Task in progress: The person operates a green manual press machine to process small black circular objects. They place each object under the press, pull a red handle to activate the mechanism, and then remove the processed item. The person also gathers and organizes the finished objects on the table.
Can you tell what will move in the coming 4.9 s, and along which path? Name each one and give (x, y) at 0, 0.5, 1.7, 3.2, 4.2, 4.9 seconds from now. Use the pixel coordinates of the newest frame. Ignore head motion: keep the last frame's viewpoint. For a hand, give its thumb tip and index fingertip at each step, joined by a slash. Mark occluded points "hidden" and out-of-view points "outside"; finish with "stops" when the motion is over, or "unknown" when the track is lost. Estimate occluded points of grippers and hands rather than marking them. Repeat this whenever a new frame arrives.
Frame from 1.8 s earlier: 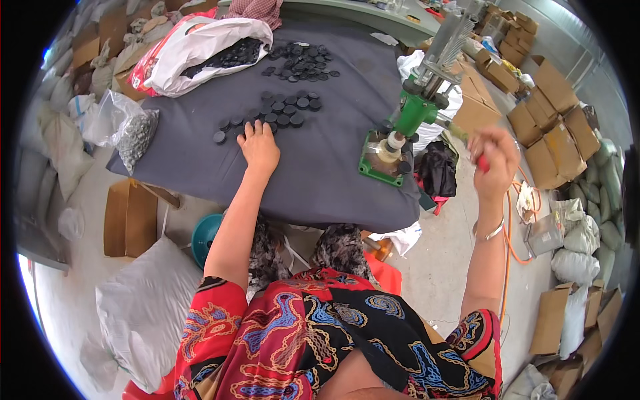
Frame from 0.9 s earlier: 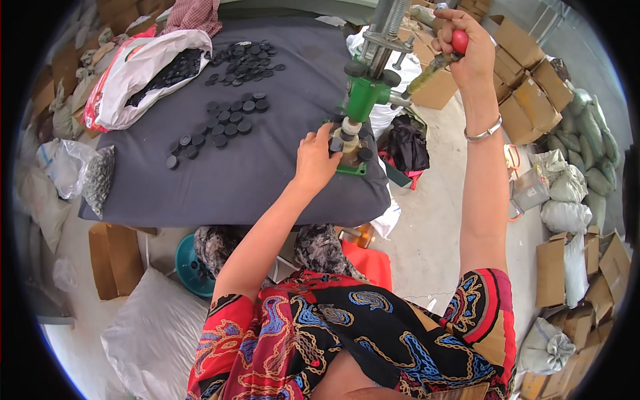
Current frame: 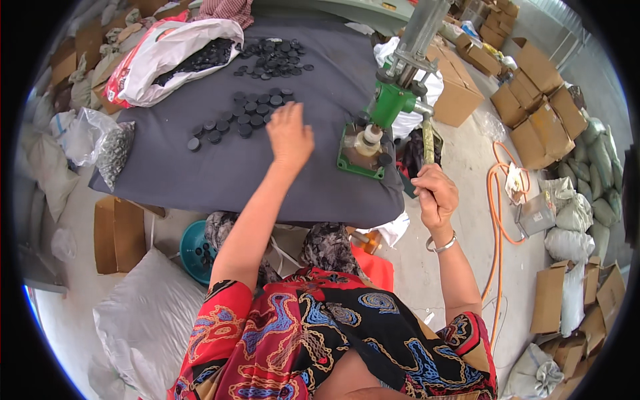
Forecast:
press lever with red knob: (429, 150) (456, 94) (430, 151) (449, 112) (452, 91) (457, 90)
black round cap: (245, 131) (271, 150) hidden hidden hidden hidden
black round cap: (270, 118) (270, 118) (270, 118) (364, 136) hidden hidden
black round cap: (257, 121) (257, 121) (257, 121) (257, 121) (284, 151) (368, 137)
left hand: (305, 128)/(299, 104) (272, 157)/(269, 144) (330, 134)/(326, 112) (368, 145)/(357, 116) (285, 157)/(280, 139) (374, 147)/(358, 111)
right hand: (422, 190)/(415, 184) (484, 60)/(466, 50) (422, 194)/(417, 185) (484, 104)/(465, 88) (480, 53)/(463, 44) (488, 54)/(469, 45)

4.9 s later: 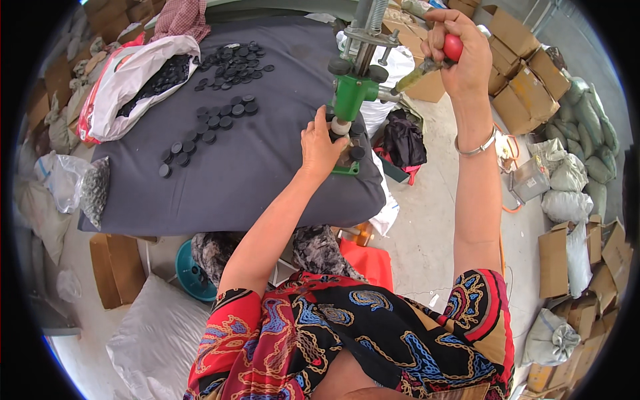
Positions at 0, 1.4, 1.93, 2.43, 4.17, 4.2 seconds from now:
press lever with red knob: (422, 70) (421, 85) (430, 68) (421, 62) (420, 87) (421, 83)
black round cap: hidden hidden hidden (223, 151) (248, 159) (249, 159)
left hand: (345, 142)/(323, 107) (223, 148)/(212, 136) (232, 173)/(220, 166) (282, 165)/(269, 138) (254, 169)/(251, 154) (260, 171)/(257, 156)
right hand: (452, 24)/(429, 17) (455, 49)/(436, 40) (458, 27)/(442, 20) (447, 9)/(427, 6) (453, 53)/(431, 47) (454, 44)/(432, 38)

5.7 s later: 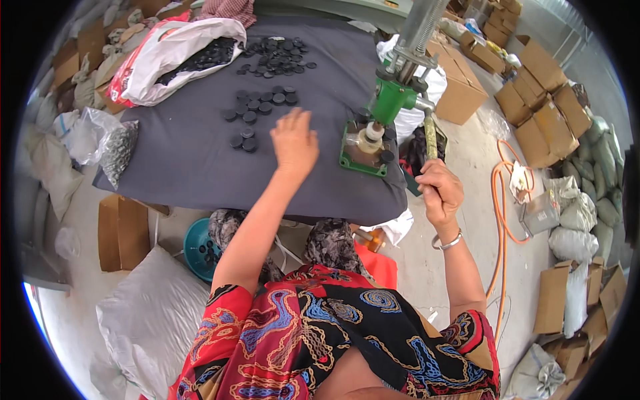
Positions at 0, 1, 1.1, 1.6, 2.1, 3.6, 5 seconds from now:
press lever with red knob: (431, 145) (460, 87) (459, 86) (452, 109) (436, 141) (429, 146) (455, 95)
black round cap: (247, 132) (348, 145) (360, 146) (370, 136) hidden hidden hidden
black round cap: (237, 142) (237, 142) (237, 142) (237, 142) (237, 142) (237, 142) (272, 139)
left hand: (312, 133)/(306, 112) (347, 155)/(342, 126) (359, 154)/(354, 122) (374, 143)/(360, 112) (276, 150)/(270, 131) (364, 144)/(352, 109) (274, 146)/(267, 128)
right hand: (427, 185)/(422, 179) (490, 49)/(473, 40) (489, 48)/(471, 39) (491, 98)/(472, 88) (439, 175)/(430, 169) (430, 188)/(425, 181) (490, 62)/(471, 53)

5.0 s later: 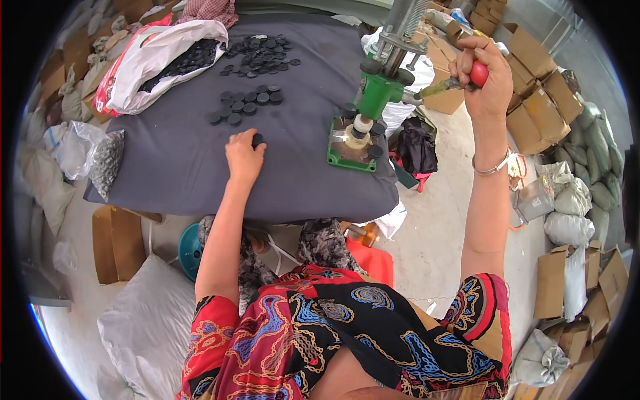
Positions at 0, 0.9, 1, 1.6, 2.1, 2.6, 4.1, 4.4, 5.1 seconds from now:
press lever with red knob: (443, 87) (437, 105) (429, 131) (438, 104) (443, 86) (446, 86) (434, 122) (419, 140) (444, 85)
black round cap: (258, 140) (356, 132) hidden hidden hidden hidden hidden hidden hidden
black round cap: hidden hidden hidden hidden hidden (283, 117) (356, 134) hidden hidden
black round cap: hidden hidden hidden hidden hidden hidden (268, 128) (275, 132) (291, 140)
left hand: (261, 146)/(254, 129) (364, 140)/(345, 107) (364, 141)/(345, 105) (291, 111)/(287, 92) (285, 101)/(280, 88) (283, 124)/(283, 108) (363, 142)/(346, 111) (298, 130)/(292, 111) (290, 148)/(287, 134)
right hand: (479, 51)/(459, 43) (478, 103)/(460, 91) (444, 161)/(433, 152) (476, 98)/(458, 89) (483, 56)/(461, 49) (480, 50)/(459, 41) (456, 139)/(441, 131) (417, 184)/(411, 180) (475, 47)/(457, 41)

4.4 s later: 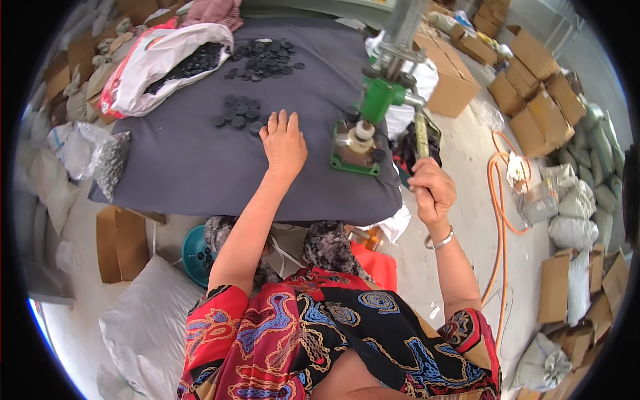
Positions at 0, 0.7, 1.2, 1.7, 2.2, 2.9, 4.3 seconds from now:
press lever with red knob: (422, 143) (446, 87) (447, 87) (424, 144) (438, 107) (447, 90) (438, 111)
black round cap: (279, 135) (295, 143) (358, 135) hidden hidden hidden hidden
black round cap: (270, 120) (270, 120) (270, 120) (270, 120) (301, 143) (354, 134) hidden
black round cap: (255, 128) (255, 128) (255, 128) (255, 128) (255, 128) (255, 128) (268, 133)
left hand: (302, 133)/(296, 114) (294, 151)/(291, 137) (360, 144)/(351, 115) (330, 131)/(327, 107) (305, 154)/(306, 143) (356, 145)/(345, 114) (281, 142)/(278, 127)
right hand: (419, 186)/(413, 182) (476, 49)/(459, 43) (479, 52)/(461, 46) (416, 189)/(412, 185) (470, 99)/(454, 92) (479, 56)/(462, 48) (465, 110)/(452, 104)

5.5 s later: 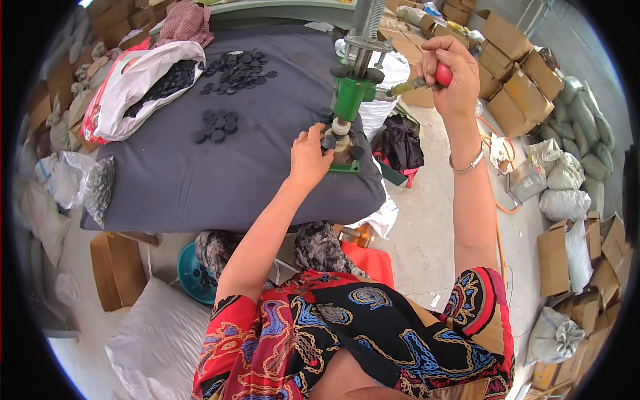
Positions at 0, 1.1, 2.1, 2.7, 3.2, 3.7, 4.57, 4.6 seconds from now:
press lever with red knob: (413, 85) (400, 127) (413, 78) (400, 125) (400, 121) (412, 79) stops
black round cap: (230, 127) hidden (327, 140) hidden hidden hidden hidden hidden
black round cap: (217, 136) (217, 136) (217, 136) (217, 136) (222, 135) (227, 134) (240, 131) (240, 131)
left hand: (328, 150)/(321, 126) (252, 128)/(240, 115) (329, 150)/(319, 122) (338, 142)/(324, 115) (233, 142)/(221, 132) (237, 147)/(231, 138) (243, 138)/(239, 126) (244, 137)/(239, 126)
right hand: (441, 54)/(425, 49) (404, 165)/(400, 160) (439, 40)/(423, 37) (408, 162)/(402, 157) (413, 150)/(407, 148) (437, 37)/(422, 35) stops

